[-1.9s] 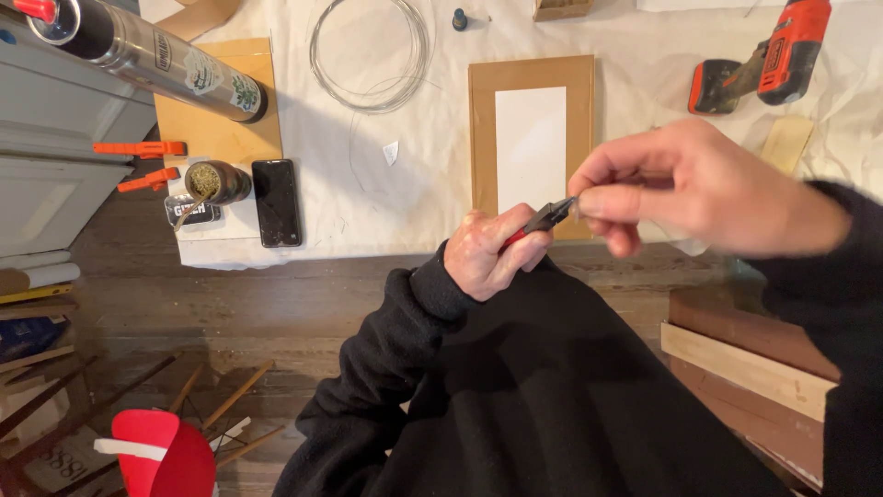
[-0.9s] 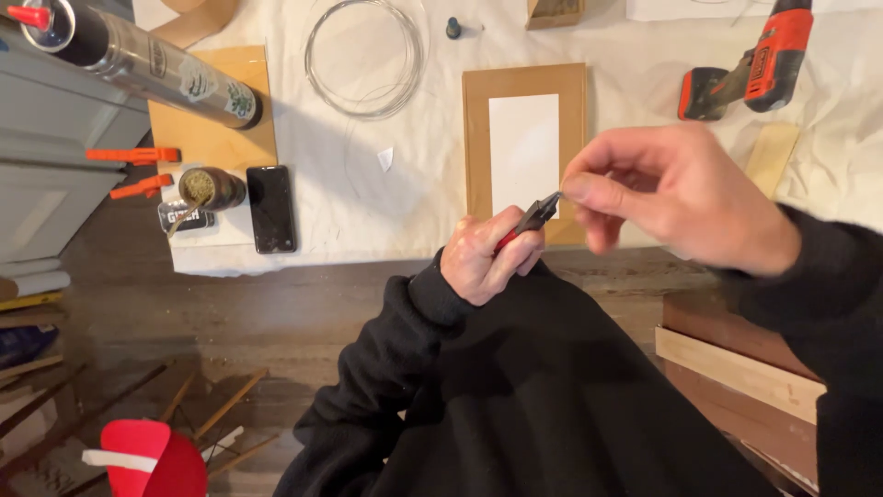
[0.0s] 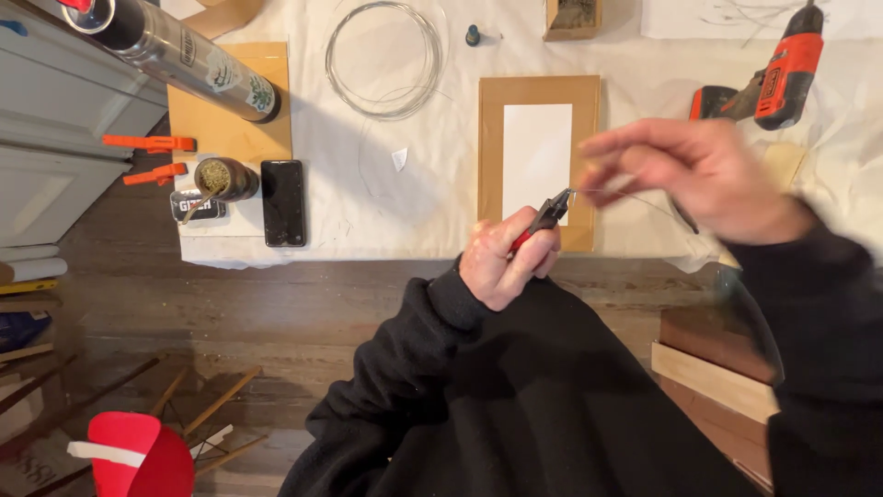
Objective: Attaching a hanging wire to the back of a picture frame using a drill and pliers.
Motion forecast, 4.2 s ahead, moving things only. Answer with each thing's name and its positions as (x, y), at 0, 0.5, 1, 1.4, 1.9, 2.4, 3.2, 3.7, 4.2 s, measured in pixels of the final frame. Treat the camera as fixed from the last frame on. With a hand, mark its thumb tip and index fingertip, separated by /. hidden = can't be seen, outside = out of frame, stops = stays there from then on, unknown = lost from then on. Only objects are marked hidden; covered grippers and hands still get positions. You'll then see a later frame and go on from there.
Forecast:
small red-handled cutting pliers: (537, 226) (568, 225) (583, 280) (626, 261) (613, 253) (624, 256) (623, 261) (615, 260) (536, 257)
length of thin silver wire: (648, 206) (664, 208) (641, 226) (576, 181) (574, 173) (574, 168) (579, 165) (578, 164) (517, 185)
left hand: (550, 236)/(548, 249) (500, 219)/(555, 215) (541, 260)/(553, 251) (569, 236)/(571, 227) (582, 238)/(584, 226) (594, 242)/(594, 227) (592, 251)/(592, 223) (586, 250)/(580, 217) (498, 238)/(501, 226)
right hand: (627, 156)/(588, 149) (550, 229)/(537, 240) (570, 294)/(583, 305) (608, 273)/(592, 263) (603, 261)/(607, 250) (611, 262)/(620, 253) (612, 271)/(618, 263) (592, 267)/(605, 260) (523, 267)/(539, 265)

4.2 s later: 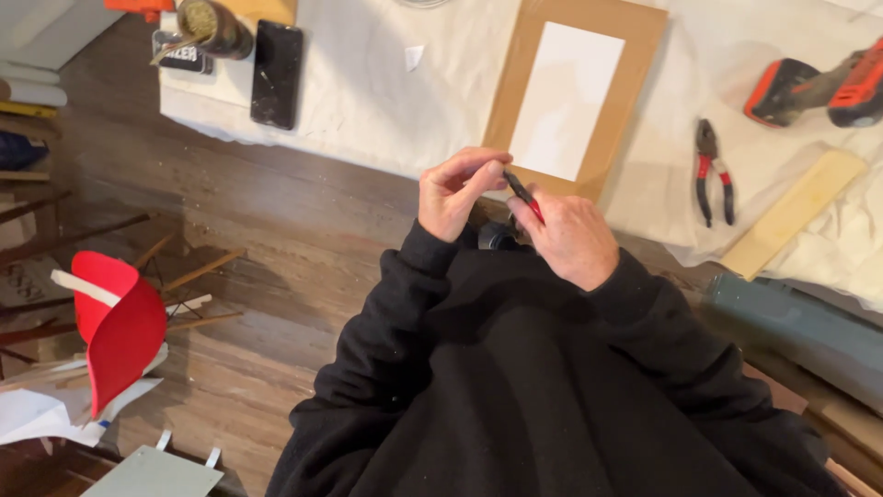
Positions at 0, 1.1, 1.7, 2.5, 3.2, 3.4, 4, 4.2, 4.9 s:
small red-handled cutting pliers: (528, 200) (362, 166) (354, 141) (367, 109) (415, 128) stops
large red and black pliers: (712, 168) (712, 168) (712, 168) (712, 168) (708, 159) (714, 172) (633, 156) (640, 151) (665, 159)
length of thin silver wire: (531, 110) (332, 166) (354, 175) (353, 166) (449, 161) (484, 159) (623, 152) (682, 129) (631, 153)
left hand: (493, 167)/(501, 154) (341, 177)/(341, 168) (342, 163)/(342, 155) (332, 167)/(335, 160) (405, 139)/(409, 126) (456, 146)/(464, 134) (570, 186)/(580, 181) (567, 179)/(576, 172) (560, 164)/(560, 156)
right hand: (510, 206)/(529, 209) (336, 172)/(345, 167) (330, 153)/(341, 159) (348, 114)/(371, 124) (686, 162)/(725, 147) (699, 177)/(727, 168) (591, 172)/(615, 156) (587, 166)/(612, 148) (608, 160)/(641, 144)

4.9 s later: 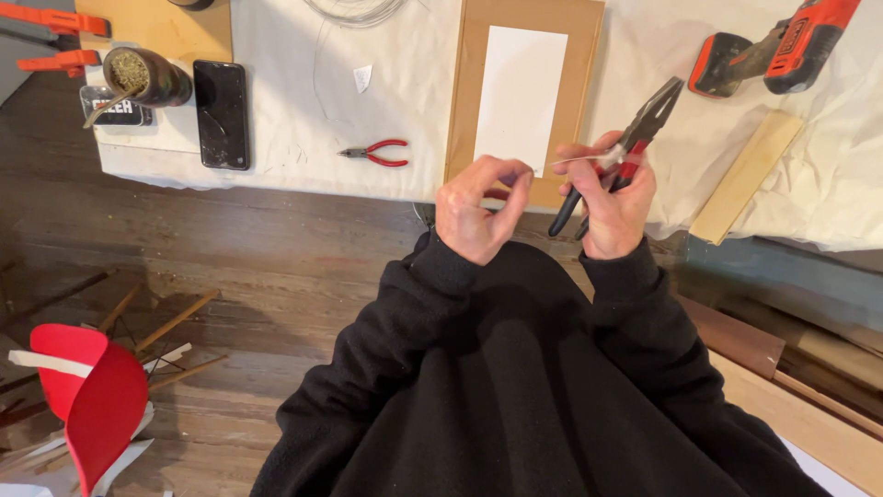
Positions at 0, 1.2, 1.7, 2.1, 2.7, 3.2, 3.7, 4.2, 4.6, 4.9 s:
large red and black pliers: (624, 155) (583, 193) (589, 207) (593, 228) (587, 230) (589, 223) (647, 178) (651, 157) stops
length of thin silver wire: (593, 157) (704, 282) (711, 295) (720, 311) (701, 303) (735, 277) (623, 175) (616, 229) (522, 175) (540, 148)
left hand: (528, 178)/(527, 171) (556, 233)/(560, 212) (565, 250)/(571, 236) (575, 260)/(580, 254) (570, 255)/(572, 255) (576, 245)/(580, 245) (500, 185)/(497, 177) (481, 218)/(478, 211) (465, 203)/(462, 194) (439, 185)/(436, 178)
right hand: (572, 164)/(600, 145) (569, 167)/(577, 151) (567, 164)/(572, 159) (536, 157)/(575, 181) (520, 173)/(563, 189) (551, 165)/(582, 198) (639, 189)/(658, 177) (605, 170)/(592, 156) (497, 192)/(489, 192) (473, 185)/(469, 180)

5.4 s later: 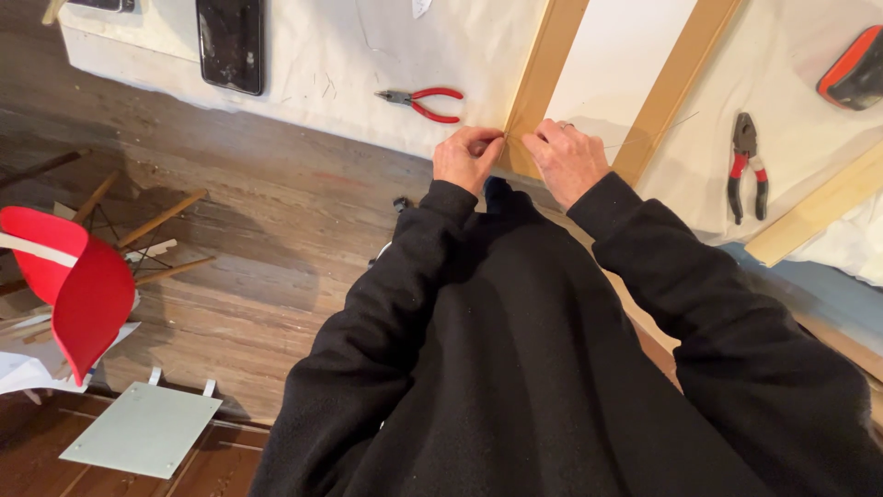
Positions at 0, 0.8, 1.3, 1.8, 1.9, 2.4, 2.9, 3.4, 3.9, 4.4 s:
length of thin silver wire: (614, 127) (593, 160) (602, 169) stops
right hand: (539, 150)/(530, 140) (618, 174)/(619, 169) (646, 178)/(647, 173) (648, 176)/(650, 178) (649, 176)/(652, 176) (646, 175)/(650, 176) (649, 176)/(653, 176) (648, 176)/(652, 174) (649, 176)/(654, 174) (636, 179)/(646, 176)

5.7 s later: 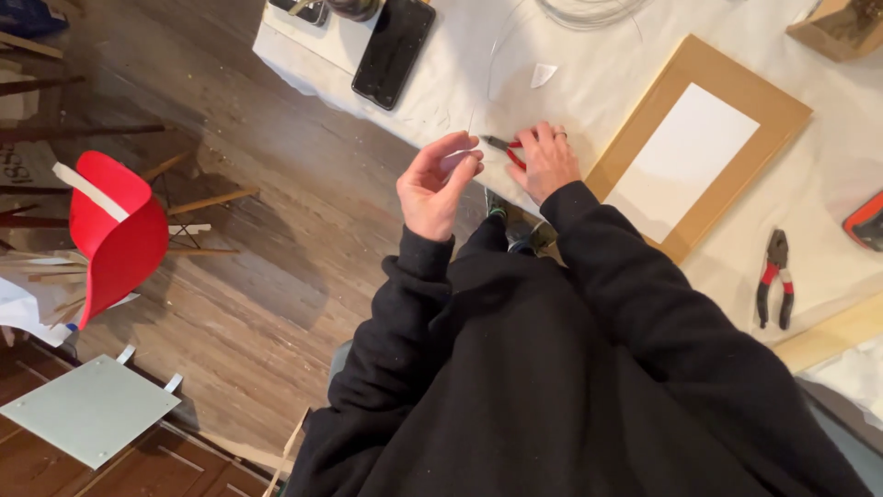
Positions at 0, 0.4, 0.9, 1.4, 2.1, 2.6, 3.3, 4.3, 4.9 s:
small red-handled cutting pliers: (512, 149) (570, 169) (626, 228) (645, 232) (645, 238) (647, 237) (668, 234) (683, 254) (685, 258)
length of thin silver wire: (476, 117) (497, 144) (686, 126) (754, 166) (766, 172) (771, 158) (767, 130) (851, 261) (853, 268)
left hand: (472, 163)/(463, 137) (502, 164)/(497, 128) (582, 201)/(595, 158) (621, 234)/(645, 193) (625, 237)/(651, 195) (628, 231)/(652, 181) (693, 246)/(710, 227) (710, 280)/(715, 286) (715, 275)/(697, 292)
right hand: (506, 173)/(520, 141) (564, 158)/(557, 166) (612, 229)/(586, 235) (633, 240)/(632, 220) (623, 247)/(628, 227) (623, 244)/(634, 229) (725, 250)/(749, 174) (807, 259)/(788, 253) (815, 260)/(797, 246)

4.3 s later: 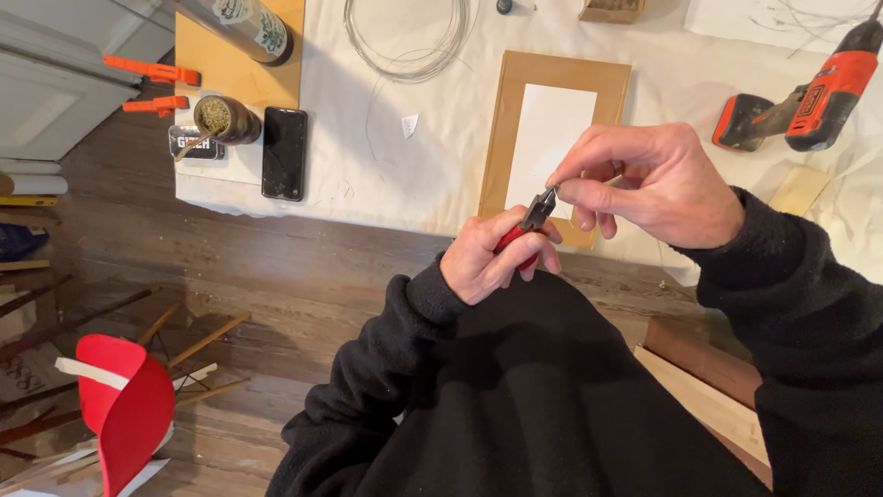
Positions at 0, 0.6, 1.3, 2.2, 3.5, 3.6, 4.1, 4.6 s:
small red-handled cutting pliers: (526, 225) (527, 227) (524, 229) (526, 226) (538, 233) (544, 240) (544, 237) (539, 230)
length of thin silver wire: (614, 179) (616, 184) (614, 181) (616, 181) (593, 202) (587, 204) (583, 206) (660, 208)
left hand: (540, 237)/(553, 240) (539, 231)/(540, 251) (537, 232)/(544, 249) (538, 229)/(543, 248) (547, 238)/(543, 254) (552, 249)/(545, 264) (556, 247)/(551, 260) (549, 239)/(540, 250)
right hand: (572, 192)/(558, 193) (574, 190)/(557, 185) (573, 198)/(560, 185) (574, 194)/(560, 184) (643, 184)/(610, 164) (658, 175)/(609, 158) (609, 230)/(591, 184) (604, 211)/(601, 190)

